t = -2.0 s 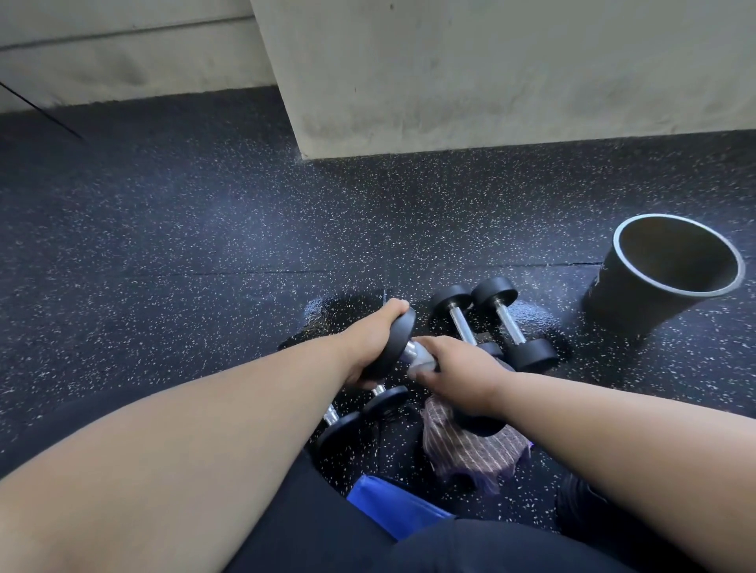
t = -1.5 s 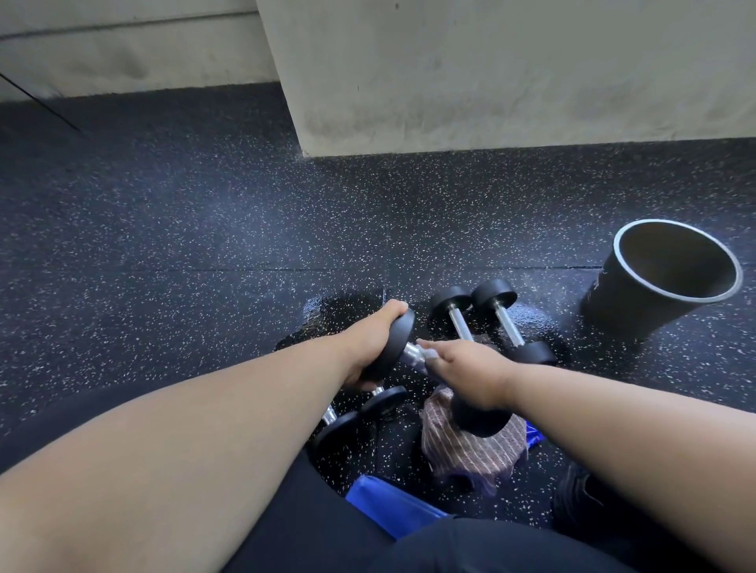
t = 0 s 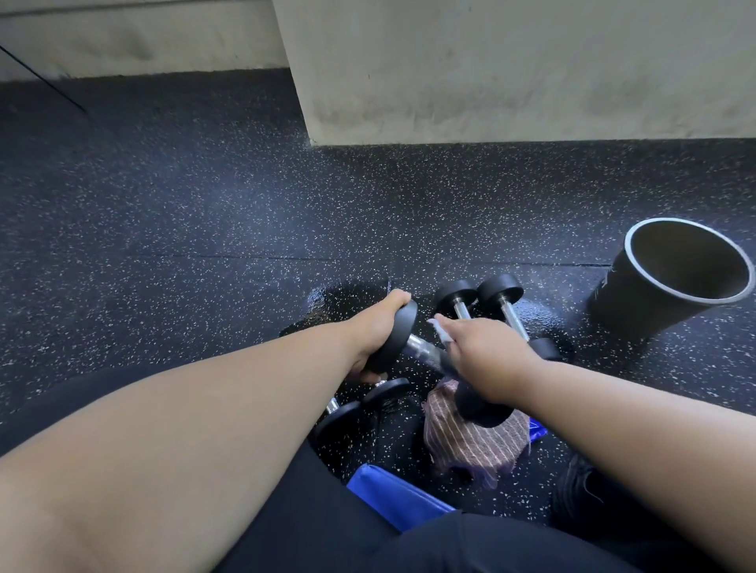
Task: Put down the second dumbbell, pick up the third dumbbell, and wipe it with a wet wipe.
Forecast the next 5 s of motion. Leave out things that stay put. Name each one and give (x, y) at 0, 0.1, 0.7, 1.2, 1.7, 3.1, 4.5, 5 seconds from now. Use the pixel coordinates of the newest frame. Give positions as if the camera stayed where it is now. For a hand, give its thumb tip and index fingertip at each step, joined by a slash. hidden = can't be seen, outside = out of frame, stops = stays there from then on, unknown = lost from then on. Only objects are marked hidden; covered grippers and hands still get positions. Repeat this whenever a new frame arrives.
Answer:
white wet wipe: (441, 330) (427, 352) (456, 364) (431, 359) (460, 363) (431, 364) (429, 354) (451, 368)
right hand: (452, 342)/(440, 326) (447, 364)/(423, 327) (474, 375)/(460, 338) (447, 395)/(424, 347) (470, 372)/(482, 379) (434, 339)/(439, 362) (410, 359)/(439, 295) (436, 379)/(469, 310)

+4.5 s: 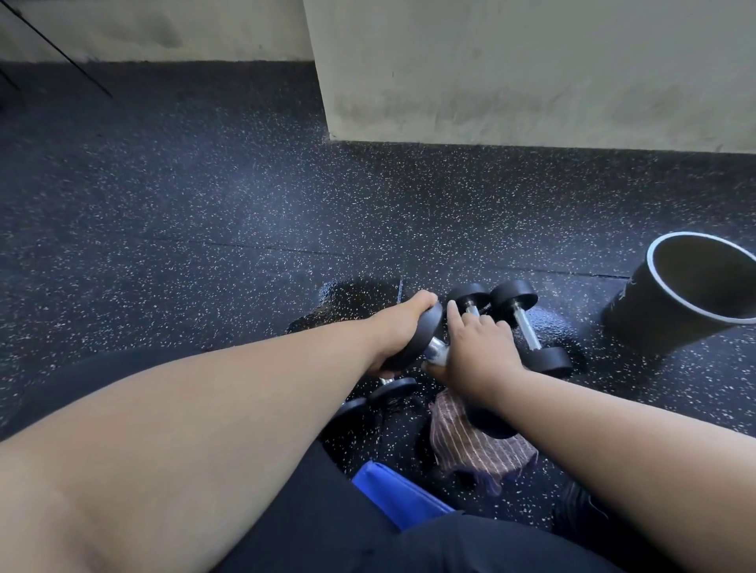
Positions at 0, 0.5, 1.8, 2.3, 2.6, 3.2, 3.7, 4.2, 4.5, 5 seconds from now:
white wet wipe: (441, 356) (462, 371) (444, 356) (462, 364) (443, 363) (426, 361) (481, 374) (457, 365) (441, 356) (478, 378)
right hand: (421, 359)/(454, 296) (447, 381)/(484, 314) (433, 382)/(463, 335) (465, 381)/(461, 369) (450, 367)/(448, 370) (438, 353)/(435, 372) (480, 358)/(476, 368) (451, 379)/(468, 368) (434, 366)/(442, 355) (477, 394)/(489, 382)

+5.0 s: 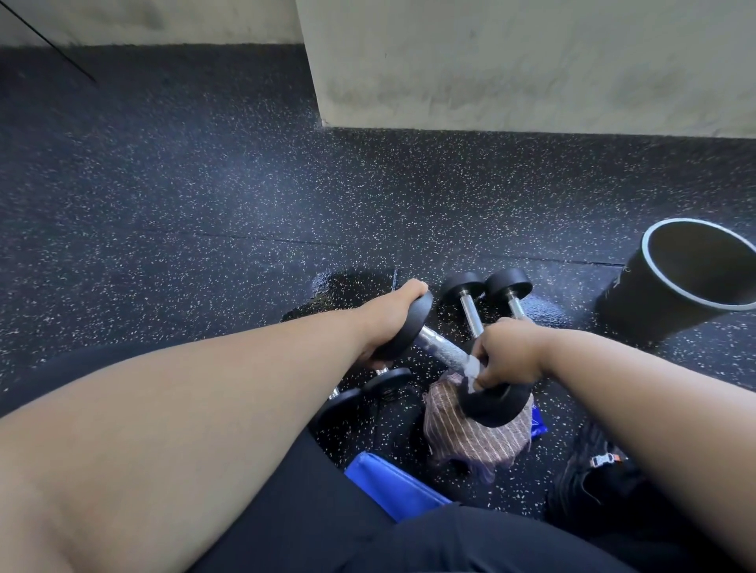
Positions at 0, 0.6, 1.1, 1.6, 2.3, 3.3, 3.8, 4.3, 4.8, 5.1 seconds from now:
white wet wipe: (471, 369) (464, 369) (466, 367) (477, 373) (466, 363) (466, 372) (449, 353) (467, 382) (475, 371) (467, 372)
right hand: (470, 384)/(483, 372) (460, 370)/(483, 370) (457, 387)/(472, 372) (480, 396)/(468, 368) (460, 378)/(473, 366) (465, 381)/(483, 370) (453, 372)/(432, 337) (453, 372)/(452, 362) (486, 359)/(443, 325) (467, 380)/(446, 316)

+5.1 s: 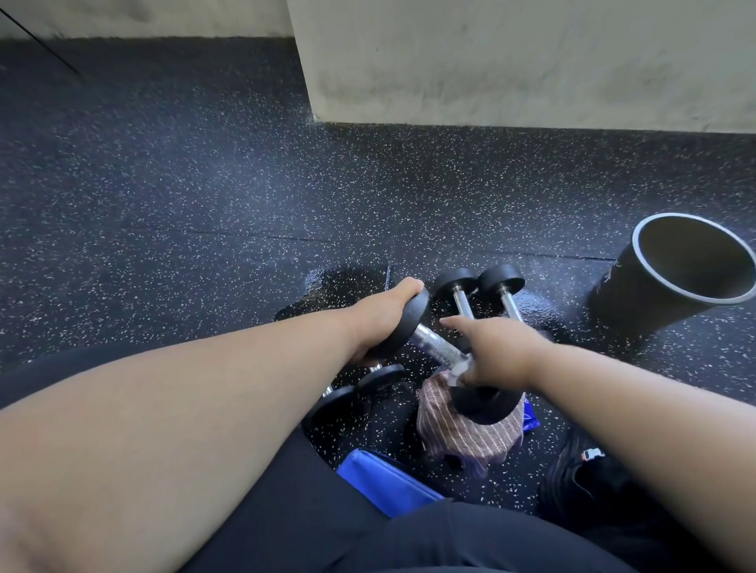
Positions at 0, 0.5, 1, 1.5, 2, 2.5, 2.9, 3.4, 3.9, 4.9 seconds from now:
right hand: (460, 375)/(439, 312) (449, 370)/(441, 306) (469, 379)/(442, 336) (465, 380)/(463, 356) (477, 378)/(480, 372) (471, 386)/(484, 373) (459, 373)/(479, 367) (476, 371)/(488, 377) (464, 367)/(481, 363) (456, 388)/(445, 348)

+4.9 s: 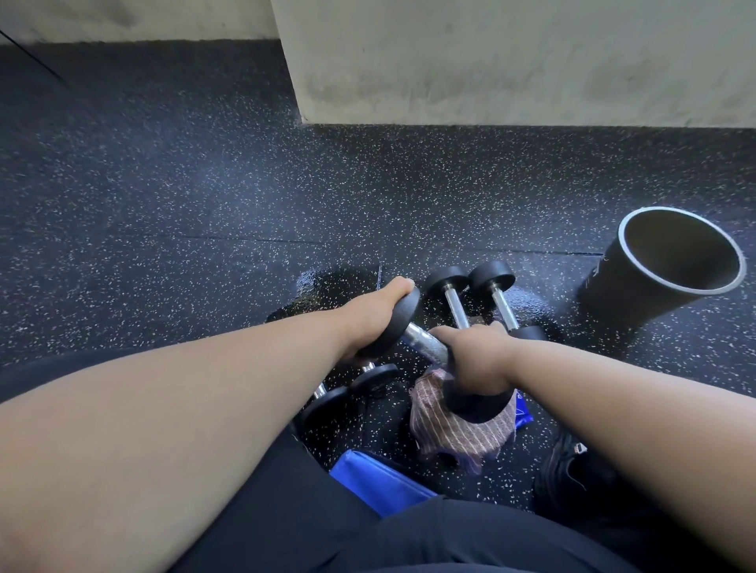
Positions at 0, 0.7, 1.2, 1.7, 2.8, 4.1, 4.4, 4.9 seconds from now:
right hand: (446, 386)/(435, 347) (433, 371)/(446, 352) (461, 383)/(446, 350) (476, 363)/(468, 348) (451, 380)/(429, 332) (452, 379)/(466, 361) stops

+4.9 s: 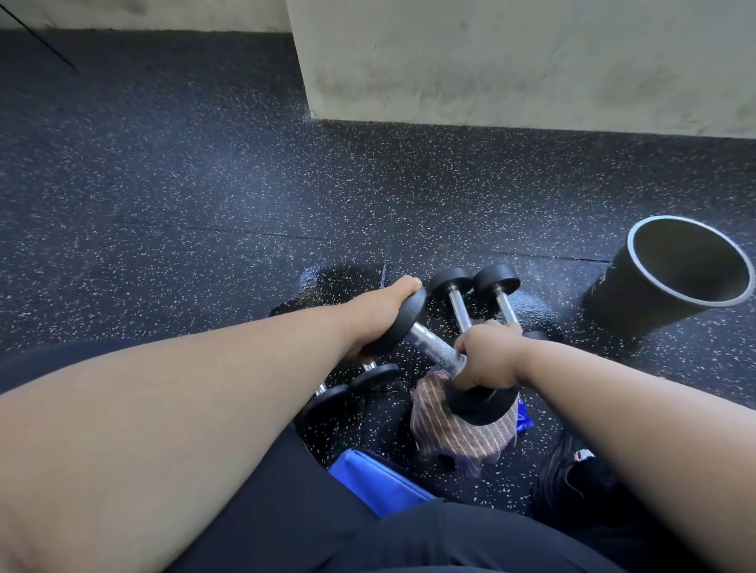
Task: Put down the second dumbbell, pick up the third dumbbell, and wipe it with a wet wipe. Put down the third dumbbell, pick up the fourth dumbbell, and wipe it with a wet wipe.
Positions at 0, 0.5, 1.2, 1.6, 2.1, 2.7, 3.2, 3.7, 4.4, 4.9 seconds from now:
black dumbbell with chrome handle: (438, 350) (443, 352) (448, 345) (437, 338) (427, 283) (408, 301) (413, 330) (414, 322) stops
white wet wipe: (457, 365) (467, 315) hidden hidden hidden hidden hidden hidden hidden hidden
left hand: (421, 281)/(408, 321) (419, 281)/(407, 318) (450, 267)/(430, 310) (431, 259)/(418, 296) (401, 219)/(375, 219) (374, 225)/(348, 218) (383, 232)/(357, 225) (399, 240)/(381, 233) (420, 246)/(400, 242) (420, 249)/(408, 250)
right hand: (451, 383)/(466, 366) (469, 322)/(458, 325) (415, 345)/(447, 343) (418, 337)/(440, 339) (411, 272)/(426, 286) (396, 294)/(409, 307) (409, 322)/(405, 322) (435, 309)/(432, 316) (466, 291)/(464, 302) (436, 296)/(445, 309)

